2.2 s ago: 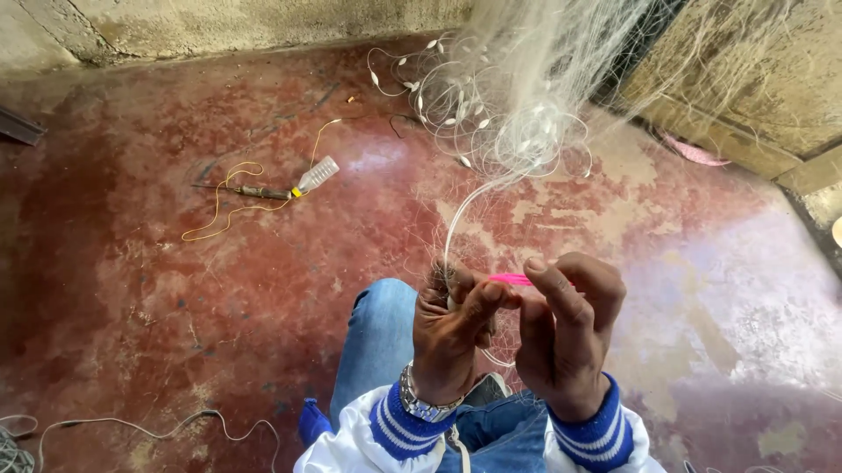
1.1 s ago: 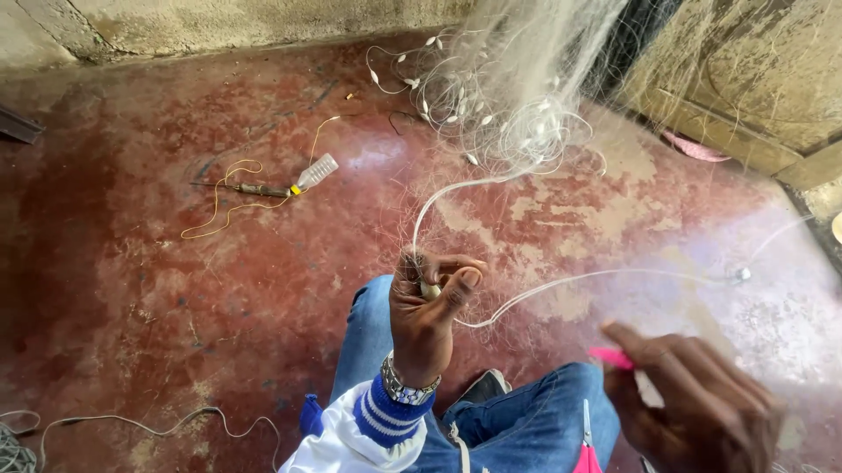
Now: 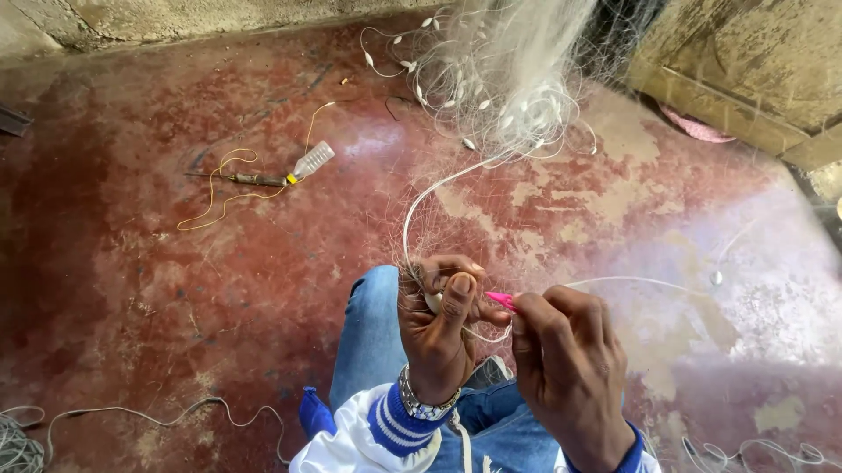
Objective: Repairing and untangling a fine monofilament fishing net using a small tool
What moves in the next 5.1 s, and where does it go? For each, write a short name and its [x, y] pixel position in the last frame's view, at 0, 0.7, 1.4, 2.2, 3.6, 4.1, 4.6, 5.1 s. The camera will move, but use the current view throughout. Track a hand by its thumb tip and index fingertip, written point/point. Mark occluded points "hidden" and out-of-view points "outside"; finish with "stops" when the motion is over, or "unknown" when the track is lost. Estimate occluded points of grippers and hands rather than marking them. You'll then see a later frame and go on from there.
pink netting needle: [503, 301] [475, 361] [538, 272] [562, 326] [495, 331] [499, 292] [527, 356] [607, 419]
monofilament fishing net with white float line: [407, 236] [444, 243] [413, 236] [425, 238] [413, 234] [420, 232] [445, 241] [415, 266]
left hand: [462, 277]/[444, 289] [507, 307]/[472, 306] [477, 274]/[465, 282] [477, 277]/[471, 285] [461, 277]/[446, 288] [466, 275]/[448, 287] [490, 295]/[470, 297] [467, 323]/[443, 330]
right hand: [518, 319]/[521, 298] [464, 371]/[447, 362] [556, 262]/[543, 271] [566, 332]/[546, 312] [516, 337]/[487, 320] [519, 301]/[511, 289] [533, 376]/[517, 361] [575, 441]/[593, 390]

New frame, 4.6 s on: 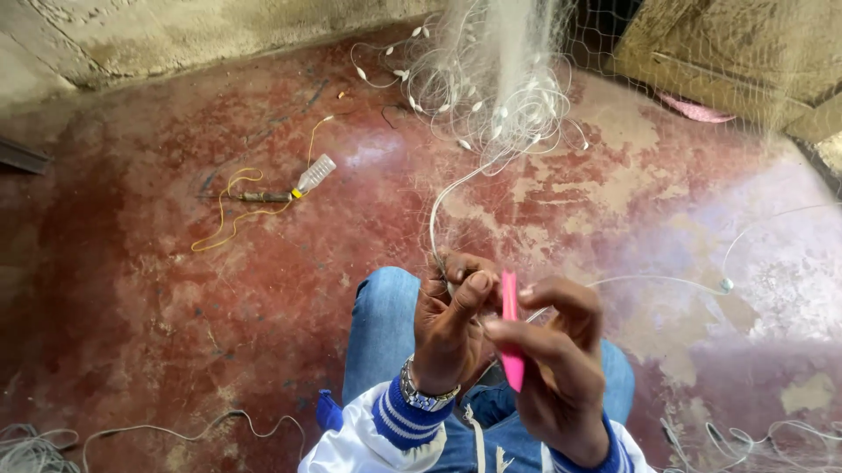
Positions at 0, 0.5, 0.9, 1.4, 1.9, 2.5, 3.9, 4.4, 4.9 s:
pink netting needle: [510, 328] [595, 385] [602, 458] [526, 360] [486, 349] [452, 340] [433, 355] [321, 270] [420, 332]
pink-handled scissors: [602, 435] [602, 435] [602, 435] [602, 435] [603, 426] [605, 417] hidden hidden outside
monofilament fishing net with white float line: [433, 231] [405, 255] [397, 266] [420, 264] [429, 259] [417, 251] [394, 258] [270, 198] [377, 237]
left hand: [479, 278]/[460, 282] [457, 306]/[436, 314] [460, 327]/[429, 325] [477, 337]/[460, 319] [456, 316]/[467, 308] [431, 296]/[444, 299] [413, 305]/[426, 307] [294, 231]/[304, 234] [399, 282]/[411, 284]
right hand: [518, 347]/[501, 333] [566, 409]/[580, 359] [566, 459]/[540, 433] [531, 386]/[528, 348] [588, 398]/[598, 357] [597, 434]/[610, 408] unknown

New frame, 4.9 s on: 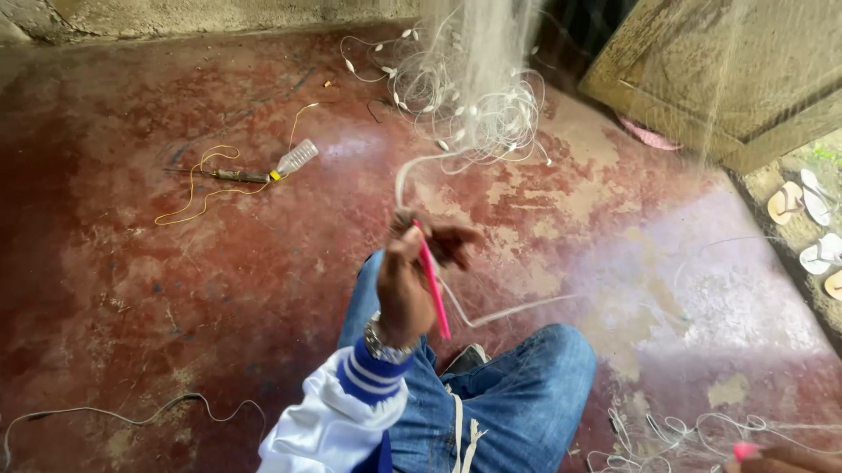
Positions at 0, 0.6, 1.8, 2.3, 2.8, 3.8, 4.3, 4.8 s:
pink netting needle: [432, 279] [451, 328] [461, 319] [465, 315] [367, 230] [465, 311] [487, 327] [615, 399]
pink-handled scissors: [746, 452] [558, 308] [547, 293] [546, 288] [525, 382] [506, 469] stops
monofilament fishing net with white float line: [400, 189] [427, 222] [423, 220] [424, 217] [325, 167] [432, 238] [445, 259] [409, 267]
left hand: [416, 231]/[426, 236] [442, 270]/[452, 280] [444, 269]/[455, 272] [448, 264]/[459, 265] [341, 196]/[351, 194] [453, 276]/[460, 261] [467, 302]/[477, 287] [431, 301]/[433, 292]
right hand: outside/[717, 468] [537, 305]/[534, 290] [524, 287]/[522, 272] [527, 282]/[519, 265] outside/[657, 458] [515, 410]/[516, 393] [487, 363]/[492, 340] [586, 388]/[604, 384]

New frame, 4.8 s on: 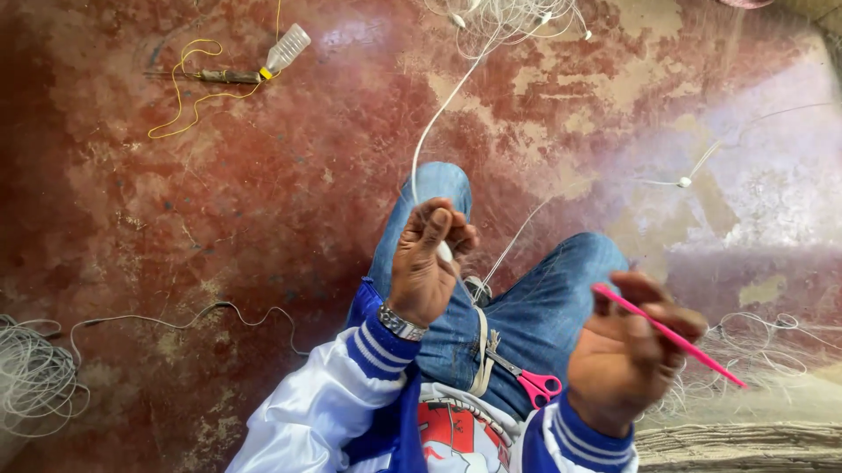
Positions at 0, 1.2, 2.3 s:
pink netting needle: [668, 335] [646, 348] [617, 356]
monofilament fishing net with white float line: [414, 177] [635, 281] [405, 142]
left hand: [443, 218]/[444, 207] [628, 325]/[629, 300] [388, 165]/[401, 164]
right hand: [631, 320]/[656, 317] [668, 345]/[643, 323] [611, 332]/[603, 328]

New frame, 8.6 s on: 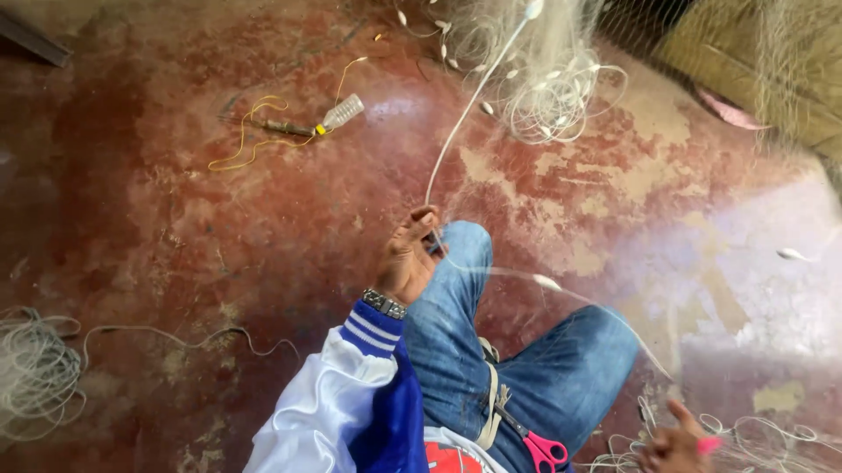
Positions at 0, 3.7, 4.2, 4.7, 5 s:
monofilament fishing net with white float line: [430, 187] [487, 120] [538, 185] [497, 185] [475, 170]
left hand: [431, 219]/[431, 208] [475, 148]/[483, 137] [534, 219]/[538, 212] [489, 227]/[501, 205] [469, 211]/[475, 196]

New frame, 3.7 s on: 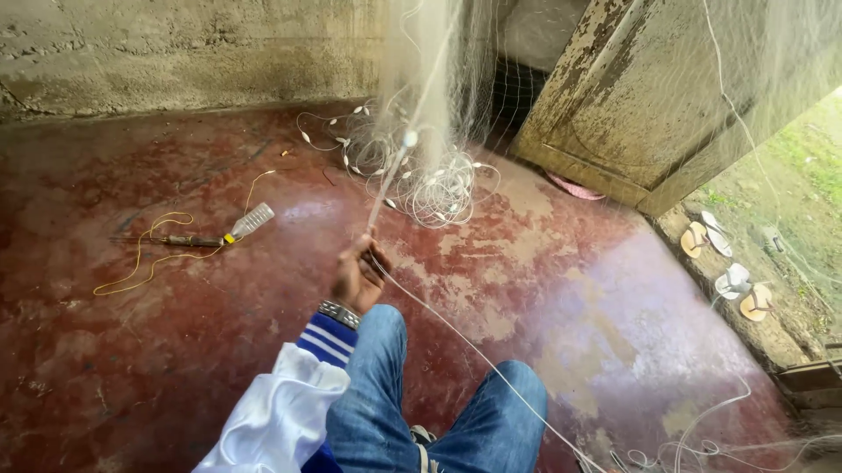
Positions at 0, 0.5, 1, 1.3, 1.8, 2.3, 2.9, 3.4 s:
pink netting needle: hidden hidden hidden hidden outside [499, 458] [573, 454] outside
monofilament fishing net with white float line: [375, 214] [427, 261] [392, 265] [371, 256] [386, 286] [396, 293] [377, 290] [385, 294]
left hand: [369, 238]/[374, 228] [429, 290]/[432, 283] [389, 302]/[397, 282] [368, 290]/[371, 277] [394, 325]/[388, 312] [413, 333]/[403, 324] [395, 323]/[384, 318] [401, 326]/[390, 320]

